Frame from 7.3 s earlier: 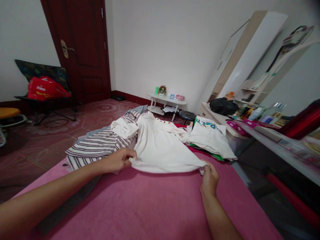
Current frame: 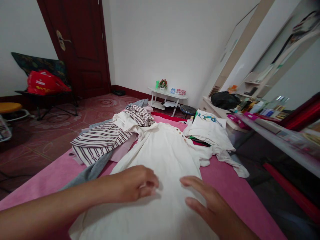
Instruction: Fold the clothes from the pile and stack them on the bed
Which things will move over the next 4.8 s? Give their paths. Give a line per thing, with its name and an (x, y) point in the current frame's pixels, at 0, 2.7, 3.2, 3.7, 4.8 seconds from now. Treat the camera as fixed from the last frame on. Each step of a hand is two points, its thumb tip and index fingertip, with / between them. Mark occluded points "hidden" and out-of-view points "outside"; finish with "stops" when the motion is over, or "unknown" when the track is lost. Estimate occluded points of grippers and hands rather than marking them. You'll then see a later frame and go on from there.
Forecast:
white long-sleeved shirt with buttons: (160, 175) (172, 134) (167, 156) (162, 180) (160, 174)
left hand: (152, 193)/(158, 188) (116, 107)/(112, 111) unknown

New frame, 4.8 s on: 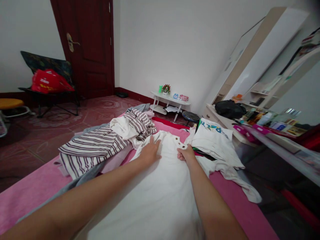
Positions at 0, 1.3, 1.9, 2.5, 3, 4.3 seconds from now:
white long-sleeved shirt with buttons: (158, 190) (161, 191) (160, 190) (159, 185) (160, 182) (154, 183)
left hand: (160, 157)/(160, 141) (169, 152)/(165, 143) (163, 147)/(161, 144) (165, 134)/(163, 132) unknown
right hand: (177, 148)/(184, 145) (173, 149)/(174, 143) (174, 149)/(177, 143) (175, 149)/(176, 144) (174, 149)/(176, 143) (170, 153)/(175, 147)

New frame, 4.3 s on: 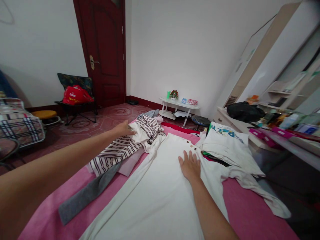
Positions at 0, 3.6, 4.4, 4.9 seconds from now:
white long-sleeved shirt with buttons: (165, 187) (182, 194) (174, 183) (174, 183)
left hand: (135, 133)/(129, 123) (161, 160)/(162, 160) (167, 165)/(171, 159) (167, 165)/(171, 158)
right hand: (180, 157)/(185, 151) (205, 153)/(209, 153) (167, 137)/(164, 134) (170, 134)/(170, 136)

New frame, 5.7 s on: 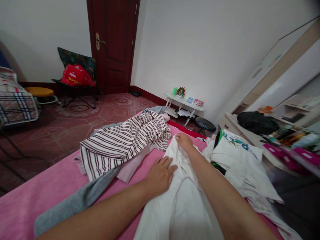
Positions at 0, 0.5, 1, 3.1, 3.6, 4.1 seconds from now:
white long-sleeved shirt with buttons: (181, 200) (183, 204) (186, 210) (189, 226) (184, 211) (187, 227)
left hand: (174, 175)/(178, 167) (174, 175)/(178, 168) (174, 176)/(178, 168) (174, 176)/(180, 169) (173, 178)/(175, 171) (168, 169)/(177, 161)
right hand: (178, 138)/(176, 138) (187, 149)/(189, 152) (200, 178)/(200, 173) (265, 180)/(260, 177) outside outside

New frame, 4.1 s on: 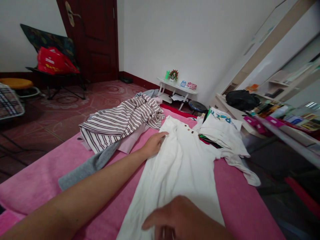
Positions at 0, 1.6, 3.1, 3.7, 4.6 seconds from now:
white long-sleeved shirt with buttons: (176, 173) (179, 174) (187, 160) (182, 165) (183, 170)
left hand: (162, 142)/(169, 134) (167, 141)/(171, 137) (173, 178)/(179, 181) (177, 136)/(174, 127) (175, 145)/(174, 133)

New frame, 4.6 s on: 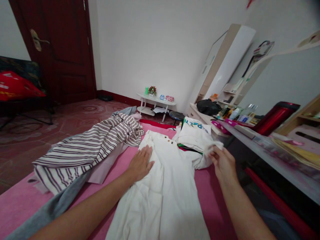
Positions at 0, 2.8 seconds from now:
white long-sleeved shirt with buttons: (162, 187) (151, 178)
left hand: (153, 161)/(152, 148) (148, 148)/(157, 143)
right hand: (213, 145)/(213, 141) (173, 145)/(169, 138)

